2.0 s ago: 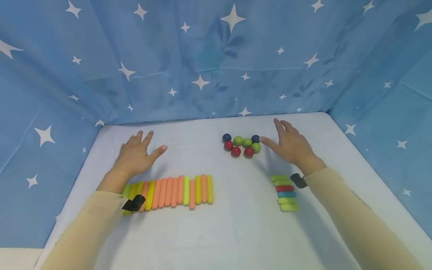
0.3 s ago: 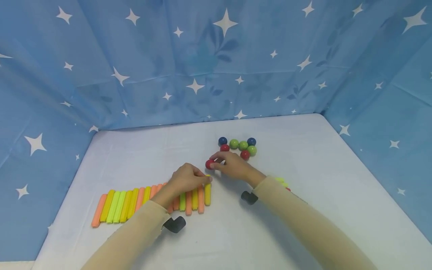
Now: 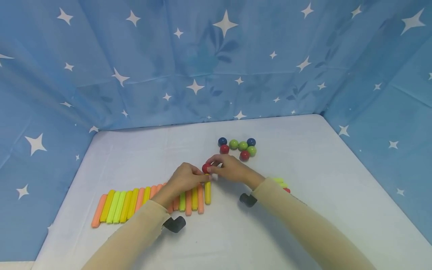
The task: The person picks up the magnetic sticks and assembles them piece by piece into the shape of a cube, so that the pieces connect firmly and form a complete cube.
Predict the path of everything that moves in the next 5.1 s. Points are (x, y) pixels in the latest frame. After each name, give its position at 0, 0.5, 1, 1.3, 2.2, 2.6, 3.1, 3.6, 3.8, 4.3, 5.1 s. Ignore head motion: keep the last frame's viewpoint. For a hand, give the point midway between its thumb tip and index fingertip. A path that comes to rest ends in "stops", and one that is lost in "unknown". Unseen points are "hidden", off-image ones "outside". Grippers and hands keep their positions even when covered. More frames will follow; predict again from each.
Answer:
red magnetic ball: (207, 168) (200, 163) (198, 160) (200, 160) (205, 169) (205, 166) stops
yellow magnetic stick: (208, 190) (205, 183) (203, 178) (205, 181) (207, 190) (208, 189) (204, 189) (205, 188) stops
orange magnetic stick: (200, 200) (200, 200) (203, 202) (207, 214) (218, 169) (219, 167) (221, 170) (222, 167) stops
red magnetic ball: (244, 156) (244, 156) (244, 156) (244, 156) hidden hidden (245, 159) (239, 165) stops
yellow magnetic stick: (194, 198) (194, 198) (194, 198) (194, 198) hidden hidden hidden hidden hidden (196, 194) (228, 209)
left hand: (210, 181) (206, 165) (203, 162) (205, 162) (209, 172) (212, 169) (210, 168) stops
right hand: (210, 169) (211, 176) (210, 205) (213, 218) (228, 169) (230, 166) (248, 160) (242, 167) (237, 169) (204, 218) (238, 220)

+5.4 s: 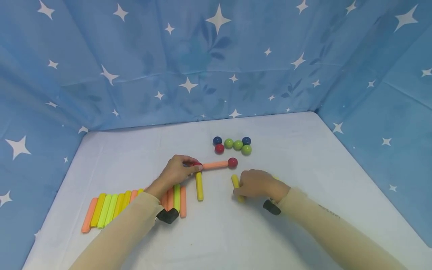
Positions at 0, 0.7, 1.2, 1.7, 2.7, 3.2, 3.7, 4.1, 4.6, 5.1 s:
green magnetic ball: (246, 150) (246, 150) (248, 151) (247, 159) (218, 190) (202, 207) stops
blue magnetic ball: (246, 141) (246, 141) (246, 141) (246, 141) (246, 141) (249, 144) (251, 147) (256, 155) (250, 184) (247, 190)
right hand: (244, 194) (245, 183) (253, 155) (247, 161) (206, 213) (233, 151) (254, 146) (259, 156) (253, 187) (246, 201)

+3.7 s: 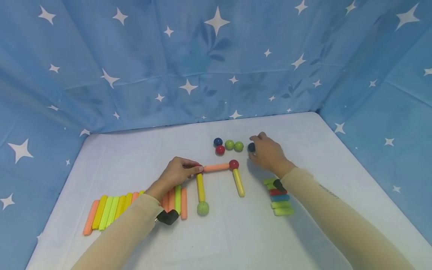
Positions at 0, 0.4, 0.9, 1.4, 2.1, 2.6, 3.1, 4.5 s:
blue magnetic ball: (252, 148) (257, 156) (250, 185) (247, 192) (243, 202) stops
orange magnetic stick: (184, 204) (184, 204) (184, 204) (184, 204) (184, 204) (184, 204) (184, 203) (212, 245)
right hand: (255, 147) (260, 157) (254, 188) (247, 203) (245, 191) (233, 194) (194, 233) (215, 248)

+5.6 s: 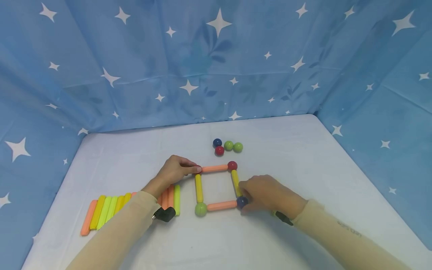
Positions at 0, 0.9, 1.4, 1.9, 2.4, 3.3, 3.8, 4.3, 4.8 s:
short lime magnetic stick: hidden (268, 181) (270, 177) (247, 164) (208, 177) stops
long lime magnetic stick: (178, 200) (178, 200) (178, 200) (178, 200) (178, 200) (178, 200) (177, 197) (204, 177) (225, 184)
left hand: (203, 169) (201, 170) (202, 170) (202, 170) (201, 170) (183, 180) (179, 187) (200, 169) (210, 174)
right hand: (247, 206) (279, 194) (275, 181) (252, 170) (214, 180) (222, 181) (226, 187) (212, 179) (227, 185)

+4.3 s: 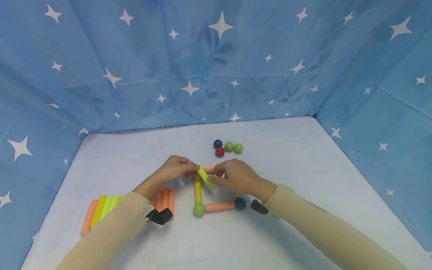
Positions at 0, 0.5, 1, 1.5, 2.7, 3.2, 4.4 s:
long lime magnetic stick: (205, 178) (225, 185) (224, 189) (225, 191) (225, 193) (225, 196) (222, 198)
left hand: (201, 170) (211, 174) (214, 184) (214, 182) (203, 171) (204, 172) (172, 194)
right hand: (213, 179) (228, 185) (229, 193) (229, 193) (241, 195) (239, 201) (241, 153)

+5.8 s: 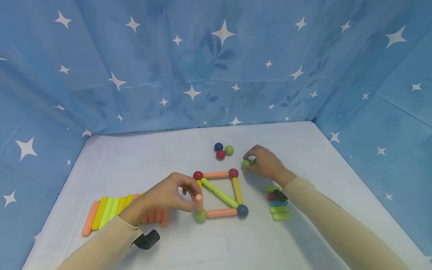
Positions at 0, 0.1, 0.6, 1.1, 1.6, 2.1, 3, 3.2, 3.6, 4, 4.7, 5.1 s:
green magnetic ball: (246, 163) (241, 162) (210, 180) (201, 194) (203, 194) (201, 195) (201, 194) (201, 195) (201, 195) stops
orange magnetic stick: (165, 218) (165, 218) (165, 218) (165, 218) (165, 218) (165, 218) (168, 227) (174, 234) (198, 222) (232, 204) (222, 194) (225, 198)
left hand: (200, 203) (201, 204) (202, 204) (202, 205) (205, 193) (203, 194) (203, 194) (202, 194) (203, 195) (206, 195) (219, 200) (219, 202)
right hand: (247, 165) (242, 164) (213, 180) (204, 195) (207, 195) (196, 253) (178, 252) (185, 257) outside (230, 208) (222, 198) (235, 154)

